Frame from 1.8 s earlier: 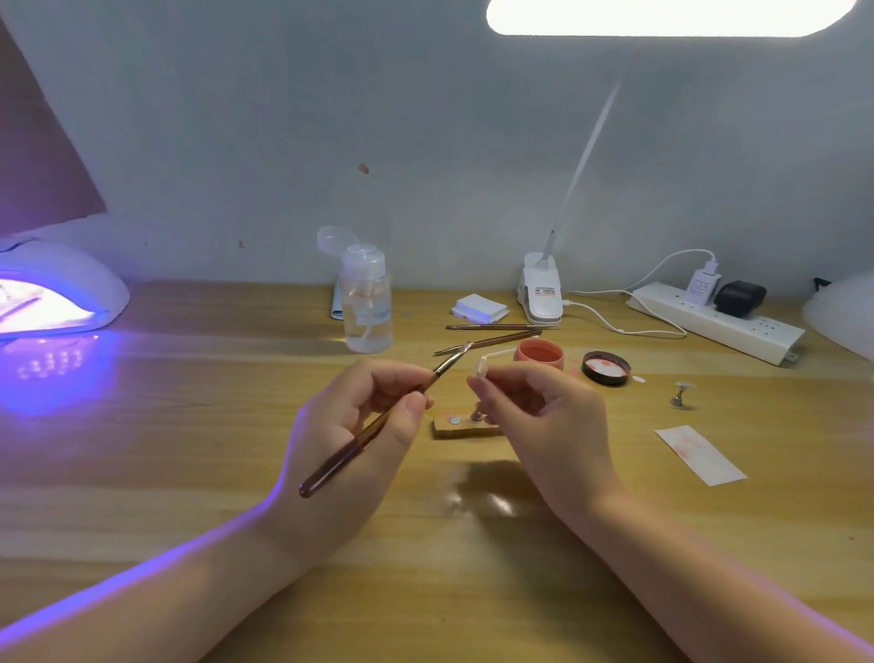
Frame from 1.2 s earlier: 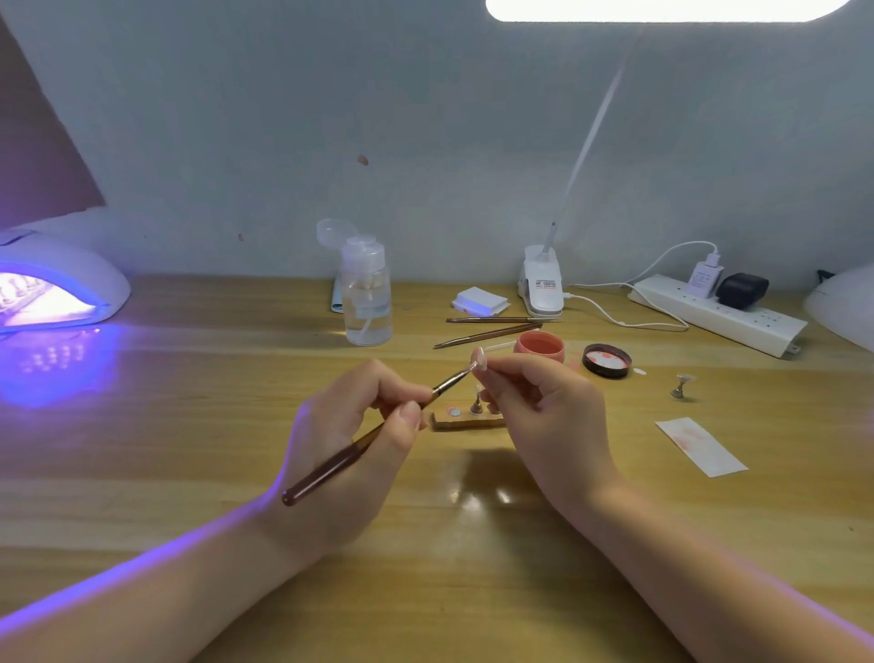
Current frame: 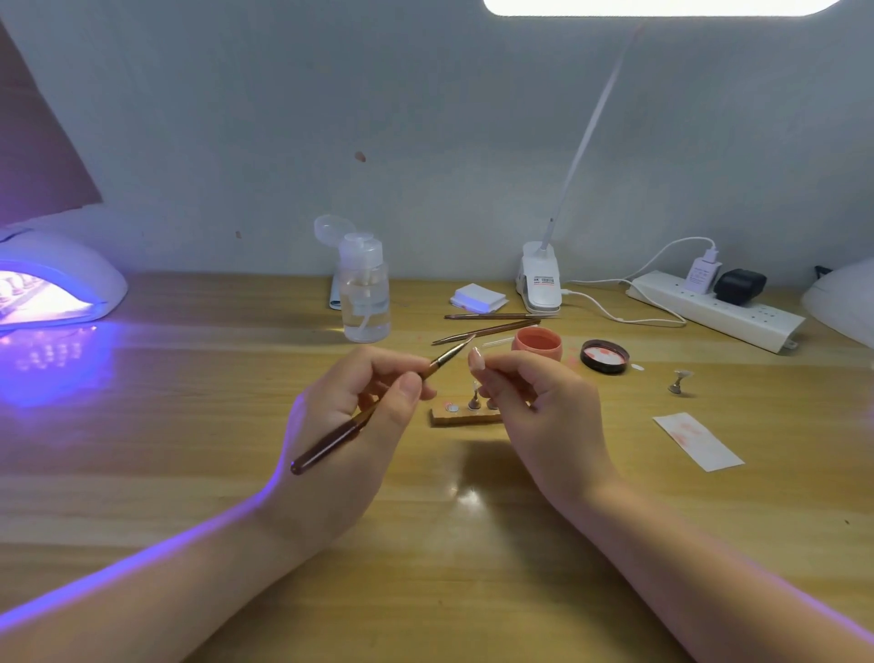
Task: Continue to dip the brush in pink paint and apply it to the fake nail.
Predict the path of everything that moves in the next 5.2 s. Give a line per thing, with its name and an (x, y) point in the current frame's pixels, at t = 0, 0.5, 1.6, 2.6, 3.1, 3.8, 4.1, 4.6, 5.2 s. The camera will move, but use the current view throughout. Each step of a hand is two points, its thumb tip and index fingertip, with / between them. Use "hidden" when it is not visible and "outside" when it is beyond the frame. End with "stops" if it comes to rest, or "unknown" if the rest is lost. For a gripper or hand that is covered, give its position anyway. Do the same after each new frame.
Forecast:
brown-handled nail brush: (384, 403) (366, 413) (399, 416) (541, 301) (463, 282) (390, 355) (420, 395) (409, 408) (413, 408)
fake nail on metal stand: (477, 361) (483, 358) (483, 360) (585, 330) (582, 331) (508, 338) (502, 341) stops
left hand: (414, 377)/(433, 366) (403, 384)/(427, 378) (439, 397)/(453, 383) (549, 317)/(546, 309) (473, 289)/(477, 291) (424, 329)/(446, 328) (452, 368)/(472, 361) (446, 379)/(469, 375) (453, 384)/(473, 382)
right hand: (477, 368)/(470, 363) (481, 362)/(474, 365) (487, 371)/(480, 355) (584, 336)/(582, 331) (583, 339)/(580, 331) (510, 340)/(508, 339) (504, 348)/(501, 342) stops

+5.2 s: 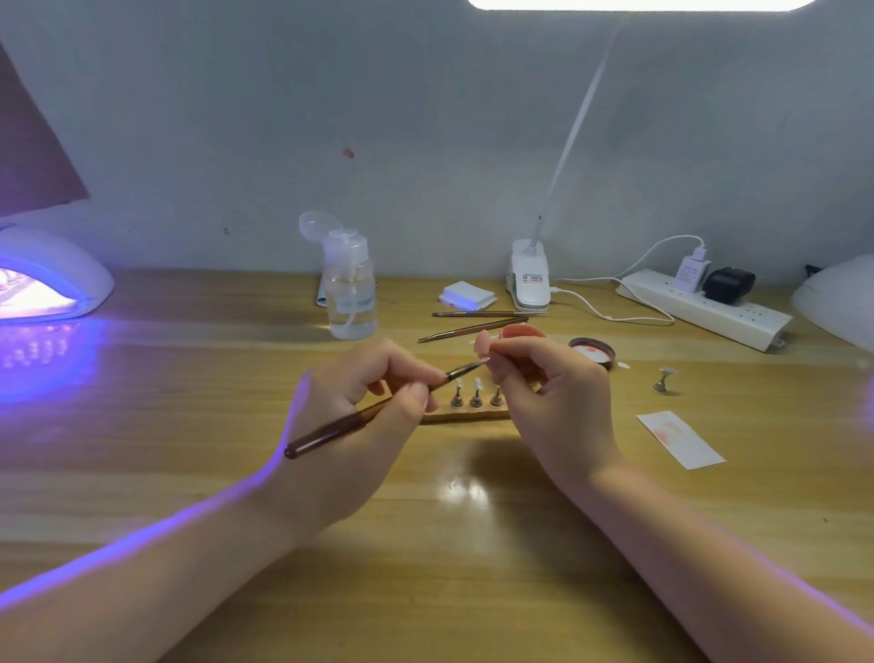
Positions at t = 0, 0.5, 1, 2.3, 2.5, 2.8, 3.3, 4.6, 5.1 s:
brown-handled nail brush: (386, 405) (392, 387) (381, 398) (507, 276) (515, 296) (482, 277) (400, 284) (403, 392) (403, 406)
fake nail on metal stand: (482, 344) (483, 342) (487, 341) (572, 327) (569, 326) (567, 326) (568, 319) (485, 338) (482, 339)
left hand: (426, 380)/(448, 378) (429, 363)/(449, 352) (419, 368)/(444, 365) (513, 280)/(512, 292) (516, 307)/(521, 316) (487, 281)/(499, 292) (421, 280)/(438, 287) (434, 370)/(456, 352) (437, 384)/(459, 367)
right hand: (485, 349)/(481, 344) (483, 344)/(477, 348) (486, 345)/(480, 345) (571, 326)/(567, 331) (566, 328)/(564, 330) (564, 330)/(562, 328) (566, 324)/(563, 318) (483, 345)/(481, 343) (483, 348)/(481, 340)

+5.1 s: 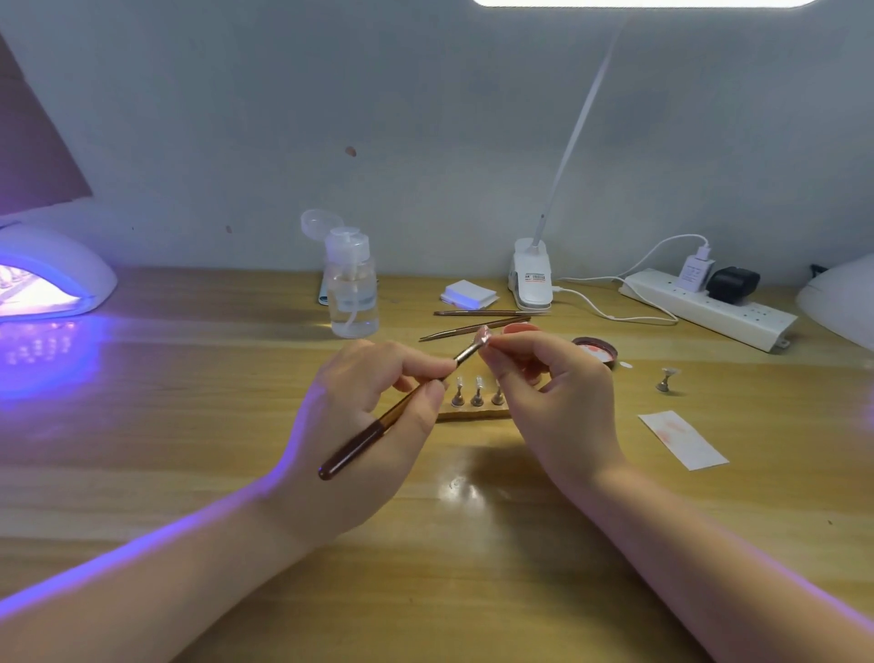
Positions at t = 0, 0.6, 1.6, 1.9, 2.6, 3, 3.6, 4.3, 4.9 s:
brown-handled nail brush: (403, 405) (391, 385) (368, 399) (368, 408) (372, 392) (386, 401) (391, 402) (393, 384) (379, 375)
fake nail on metal stand: (483, 338) (483, 339) (484, 340) (488, 338) (489, 338) (488, 336) (482, 341) (482, 339) (457, 363)
left hand: (437, 383)/(460, 366) (423, 360)/(444, 350) (406, 367)/(437, 366) (410, 374)/(438, 378) (407, 363)/(435, 361) (422, 373)/(444, 366) (428, 375)/(450, 376) (426, 361)/(445, 353) (403, 359)/(412, 347)
right hand: (484, 347)/(482, 339) (483, 344)/(480, 339) (478, 346)/(475, 354) (480, 347)/(479, 347) (481, 345)/(482, 345) (486, 342)/(485, 343) (484, 349)/(481, 345) (481, 348)/(479, 347) (454, 367)/(452, 376)

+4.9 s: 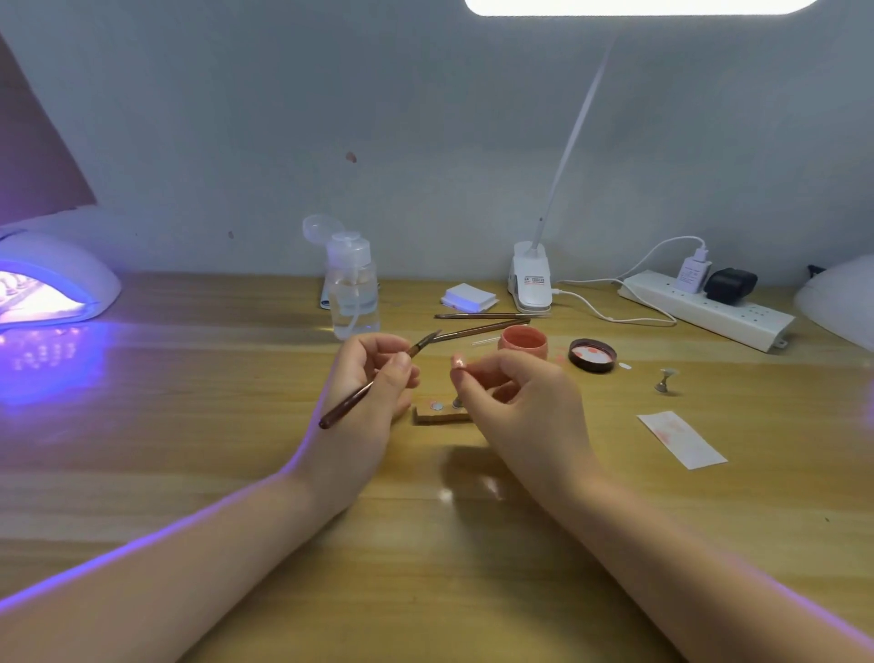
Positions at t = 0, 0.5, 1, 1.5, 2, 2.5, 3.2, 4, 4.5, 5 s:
brown-handled nail brush: (381, 377) (381, 383) (381, 386) (381, 379) (498, 276) (487, 290) (414, 300) (353, 347) (354, 347) (383, 360)
fake nail on metal stand: (457, 365) (440, 396) stops
fake nail on metal stand: (463, 391) (463, 391) (463, 391) (463, 391) (463, 391) (463, 391) (463, 391) (463, 391) (456, 389) (501, 347)
left hand: (405, 361)/(413, 349) (404, 368)/(412, 352) (406, 369)/(414, 353) (405, 358)/(424, 353) (510, 278)/(511, 294) (497, 295)/(498, 303) (421, 299)/(430, 302) (361, 329)/(377, 333) (361, 330)/(377, 335) (409, 341)/(426, 322)
right hand: (455, 369)/(453, 378) (434, 391)/(444, 402) (433, 386)/(448, 401) (554, 343)/(565, 374) (550, 367)/(570, 405) (539, 367)/(564, 406) (541, 362)/(549, 399) (455, 391)/(467, 397) (452, 392)/(472, 412) (492, 356)/(492, 365)

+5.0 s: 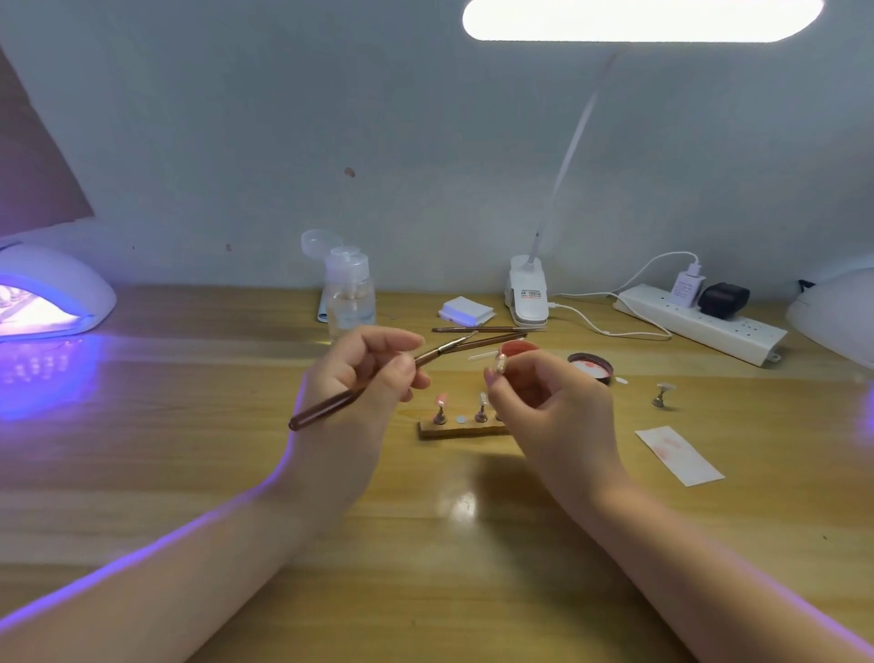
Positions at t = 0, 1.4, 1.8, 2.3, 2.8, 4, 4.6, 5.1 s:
brown-handled nail brush: (382, 379) (401, 413) (387, 388) (466, 391) (495, 451) (471, 318) (497, 305) (425, 319)
fake nail on metal stand: (441, 406) (441, 406) (441, 406) (486, 413) hidden (487, 408) stops
fake nail on metal stand: (500, 365) (496, 361) (548, 325) (587, 369) (566, 379) (571, 377) (575, 371) (579, 368)
wooden nail stand base: (475, 427) (475, 427) (475, 427) (533, 428) (554, 429) stops
left hand: (408, 359)/(425, 341) (441, 392)/(454, 388) (414, 368)/(433, 358) (492, 367)/(504, 367) (533, 423)/(546, 423) (493, 305)/(508, 321) (510, 307)/(510, 313) (438, 315)/(452, 322)
right hand: (490, 373)/(490, 382) (496, 367)/(491, 358) (544, 332)/(540, 325) (585, 383)/(580, 368) (567, 392)/(561, 378) (570, 384)/(563, 375) (573, 382)/(569, 372) (576, 378)/(572, 374)

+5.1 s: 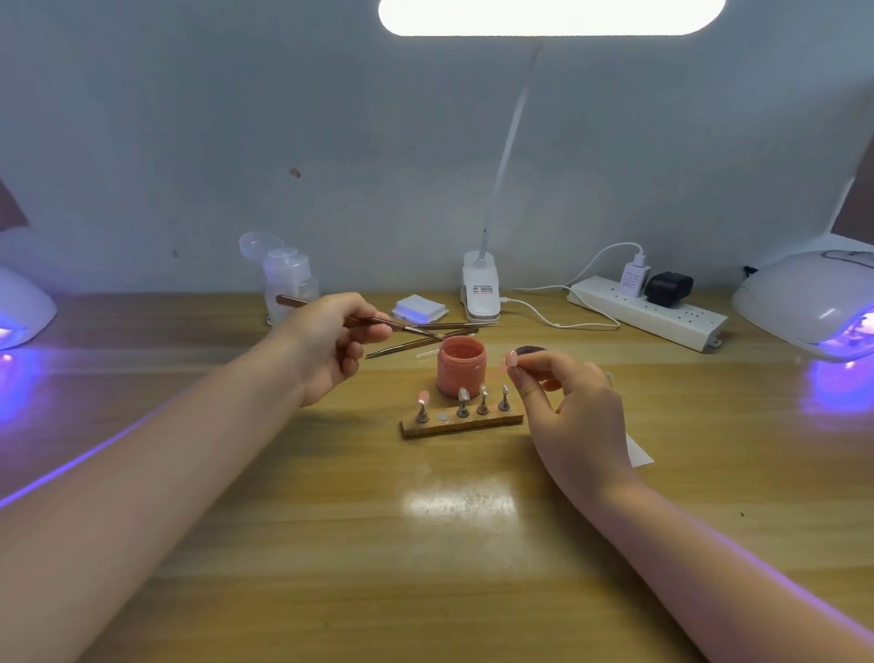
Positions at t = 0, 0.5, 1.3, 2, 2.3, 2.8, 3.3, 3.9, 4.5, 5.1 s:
brown-handled nail brush: (361, 319) (417, 410) (418, 424) (412, 429) (409, 408) (392, 411) (398, 410) (399, 422) stops
fake nail on metal stand: (511, 361) (492, 369) (494, 368) (497, 366) (500, 363) (497, 367) stops
left hand: (375, 314)/(388, 320) (444, 395)/(462, 375) (452, 406)/(465, 389) (447, 408)/(464, 401) (443, 398)/(455, 372) (420, 378)/(450, 382) (437, 390)/(451, 358) (443, 398)/(449, 386) (439, 401)/(447, 393) (441, 403)/(448, 397)

